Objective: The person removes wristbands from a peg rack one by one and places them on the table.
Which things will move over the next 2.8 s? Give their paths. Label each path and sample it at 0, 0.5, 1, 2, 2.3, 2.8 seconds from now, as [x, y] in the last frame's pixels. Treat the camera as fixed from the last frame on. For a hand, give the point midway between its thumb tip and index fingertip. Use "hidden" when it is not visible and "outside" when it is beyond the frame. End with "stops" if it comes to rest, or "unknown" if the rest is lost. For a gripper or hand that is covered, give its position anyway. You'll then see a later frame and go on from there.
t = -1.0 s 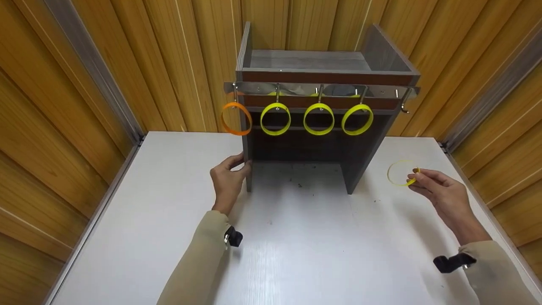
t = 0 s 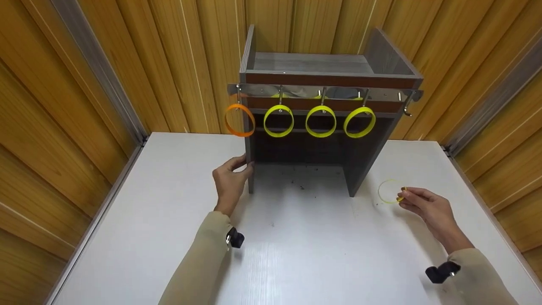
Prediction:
yellow wristband: [391, 191] [381, 201] [379, 206] stops
right hand: [407, 196] [398, 203] [394, 206] [399, 206] [408, 192] [411, 170]

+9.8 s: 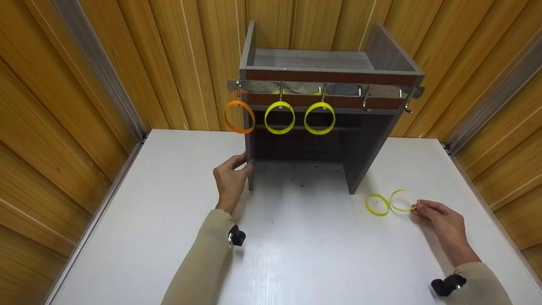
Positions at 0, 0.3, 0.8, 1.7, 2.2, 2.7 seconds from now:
right hand: [422, 206] [420, 208] [416, 211] [421, 200] [415, 182] [399, 169]

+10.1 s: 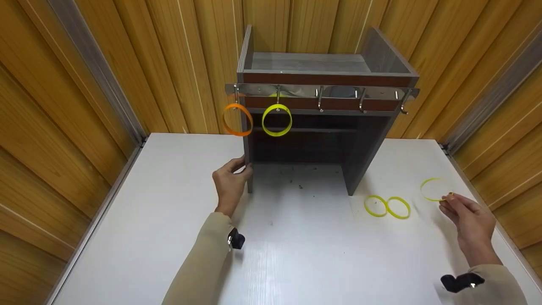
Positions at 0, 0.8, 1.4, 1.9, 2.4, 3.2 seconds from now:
yellow wristband: [435, 190] [422, 203] [421, 206] stops
right hand: [453, 198] [439, 211] [434, 216] [439, 214] [443, 191] [419, 166]

